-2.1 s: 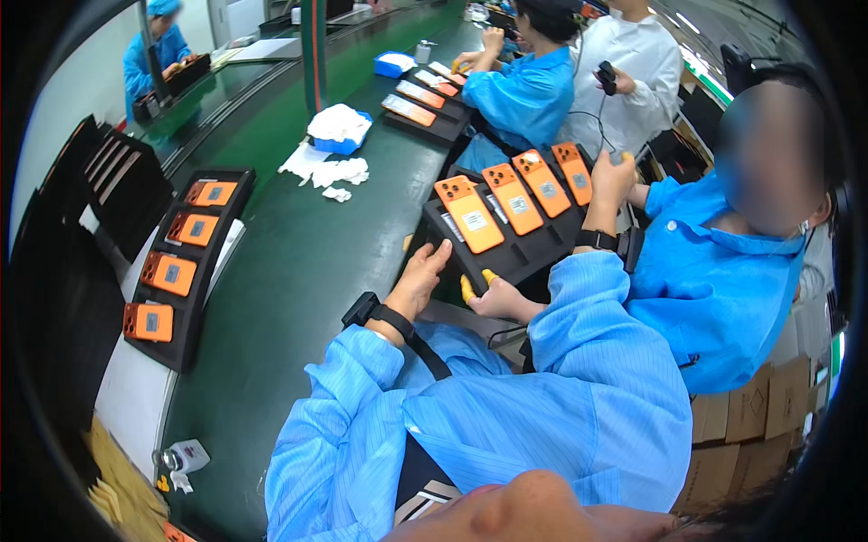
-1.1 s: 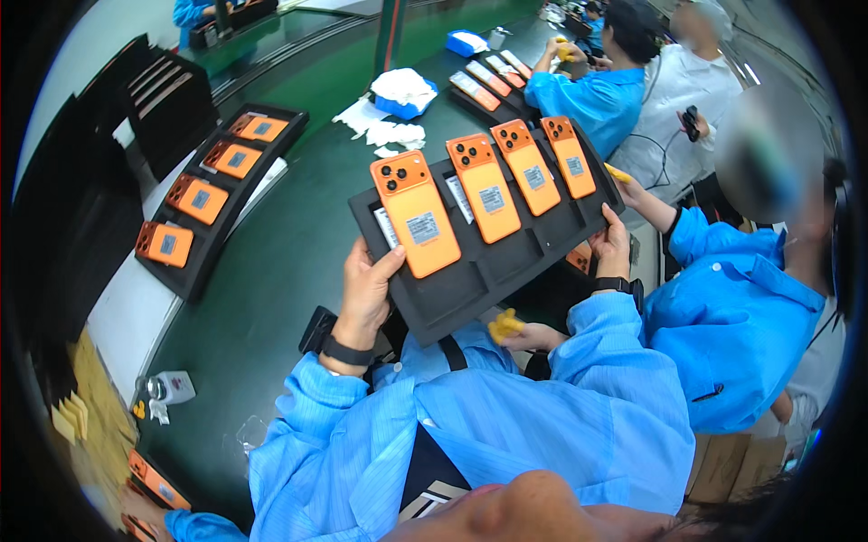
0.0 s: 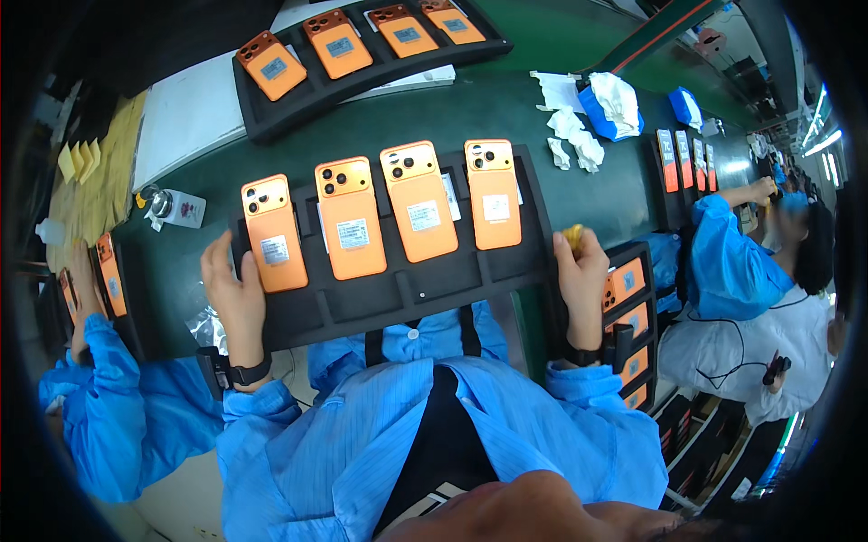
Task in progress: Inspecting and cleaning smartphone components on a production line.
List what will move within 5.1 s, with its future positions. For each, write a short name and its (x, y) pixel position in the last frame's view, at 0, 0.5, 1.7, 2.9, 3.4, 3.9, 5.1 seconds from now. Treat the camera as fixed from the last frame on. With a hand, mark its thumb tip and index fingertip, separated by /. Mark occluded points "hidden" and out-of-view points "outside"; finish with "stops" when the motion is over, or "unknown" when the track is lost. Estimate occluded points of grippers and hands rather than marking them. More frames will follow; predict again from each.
left hand: (250, 256)/(232, 230) (426, 257)/(411, 205) unknown
right hand: (550, 236)/(556, 244) (530, 210)/(541, 183) (535, 217)/(544, 186) (545, 206)/(553, 176) (545, 208)/(553, 178) (536, 212)/(544, 183) (475, 224)/(498, 185)

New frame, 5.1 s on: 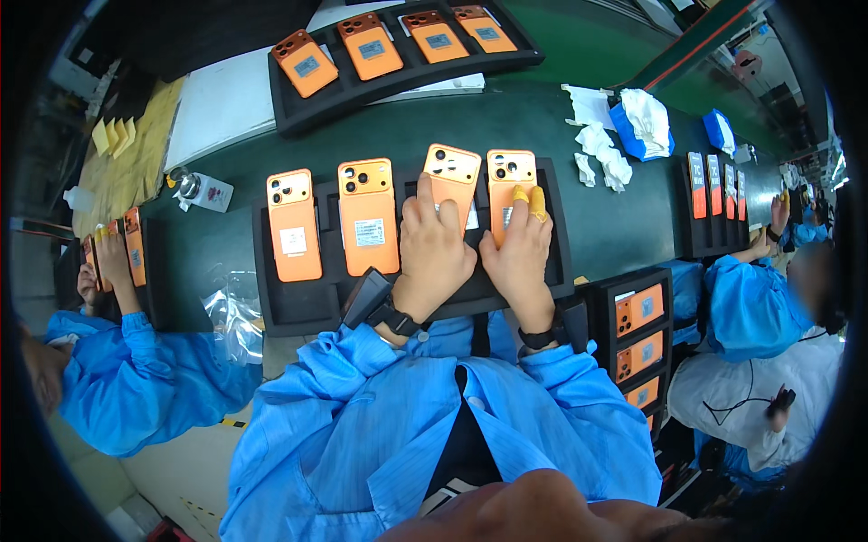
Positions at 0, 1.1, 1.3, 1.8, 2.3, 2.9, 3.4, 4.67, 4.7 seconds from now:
orange smartphone: (448, 198) (439, 209) hidden hidden hidden (444, 209) (449, 202) (455, 224) (455, 223)
orange smartphone: (513, 201) (460, 207) (461, 208) (459, 207) (460, 208) (463, 209) (470, 201) (478, 225) (478, 225)
right hand: (492, 235)/(519, 197) (469, 226)/(459, 200) (469, 227)/(460, 198) (468, 225)/(458, 197) (468, 226)/(460, 195) (468, 226)/(462, 193) (468, 232)/(484, 183) (476, 241)/(471, 213) (475, 242)/(470, 214)

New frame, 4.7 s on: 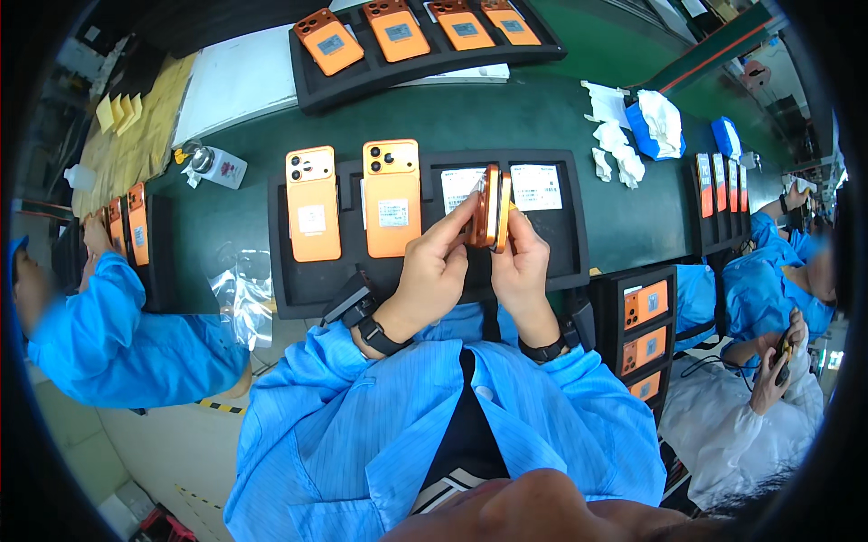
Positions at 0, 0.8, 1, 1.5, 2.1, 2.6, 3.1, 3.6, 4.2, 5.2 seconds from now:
orange smartphone: (486, 206) (478, 211) (473, 212) (476, 217) (479, 218) (484, 190) (488, 211) (491, 220) (494, 256) (470, 187)
orange smartphone: (503, 210) (490, 211) (483, 212) (486, 215) (489, 216) (498, 190) (503, 212) (506, 222) (507, 255) (542, 189)
left hand: (457, 250)/(474, 194) (451, 239)/(467, 192) (453, 235)/(466, 189) (450, 241)/(469, 189) (454, 240)/(471, 189) (451, 236)/(473, 179) (461, 250)/(475, 194) (482, 258)/(482, 193) (492, 276)/(511, 210) (502, 251)/(521, 237)
right hand: (499, 227)/(495, 200) (497, 226)/(499, 195) (493, 226)/(493, 195) (495, 227)/(490, 201) (499, 227)/(492, 200) (512, 227)/(516, 190) (518, 239)/(517, 206) (520, 241)/(519, 203) (479, 270)/(514, 220) (532, 207)/(542, 176)

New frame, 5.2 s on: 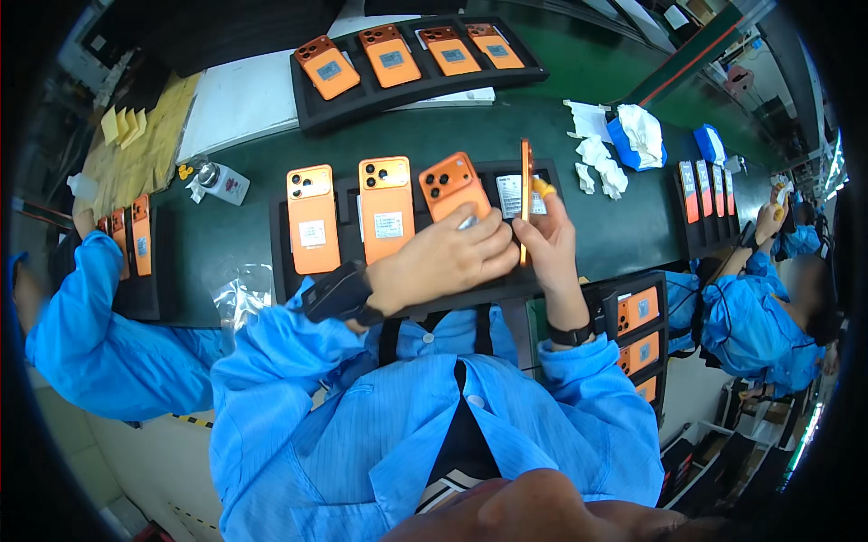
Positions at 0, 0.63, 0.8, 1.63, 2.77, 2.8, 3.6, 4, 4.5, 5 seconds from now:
orange smartphone: (313, 220) (313, 220) (313, 220) (315, 211) (379, 232) (380, 233) (381, 230) (385, 233) (377, 200) (375, 220)
orange smartphone: (387, 210) (387, 210) (387, 210) (385, 201) (389, 229) (389, 230) (393, 226) (394, 230) (396, 192) (391, 216)
left hand: (489, 260)/(507, 246) (361, 224)/(373, 185) (306, 247)/(291, 212) (341, 242)/(293, 196) (385, 257)/(375, 216) (384, 257)/(375, 216) (385, 254)/(374, 212) (384, 256)/(375, 212) (374, 243)/(369, 205) (369, 255)/(353, 217)
right hand: (517, 219)/(526, 190) (525, 231)/(541, 206) (546, 236)/(554, 213) (391, 242)/(395, 187) (408, 238)/(395, 215) (408, 238)/(395, 215) (408, 238)/(397, 211) (407, 240)/(397, 208) (407, 228)/(403, 190) (407, 241)/(404, 203)

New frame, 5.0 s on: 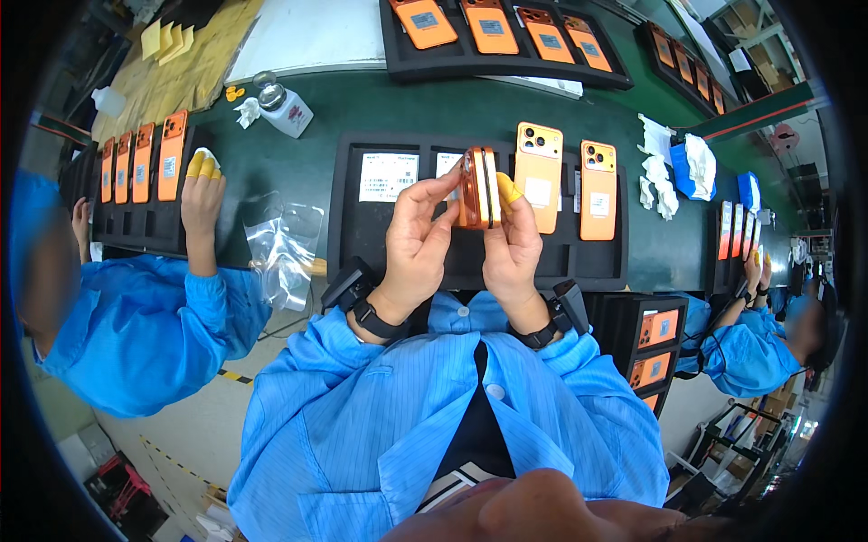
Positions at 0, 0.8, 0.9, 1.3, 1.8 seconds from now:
orange smartphone: (473, 187) (466, 198) (462, 201) stops
orange smartphone: (491, 187) (481, 195) (475, 200) stops
right hand: (491, 215)/(497, 176) (499, 226)/(500, 191) (498, 230)/(496, 198) (486, 207)/(479, 178) (481, 204)/(474, 174)

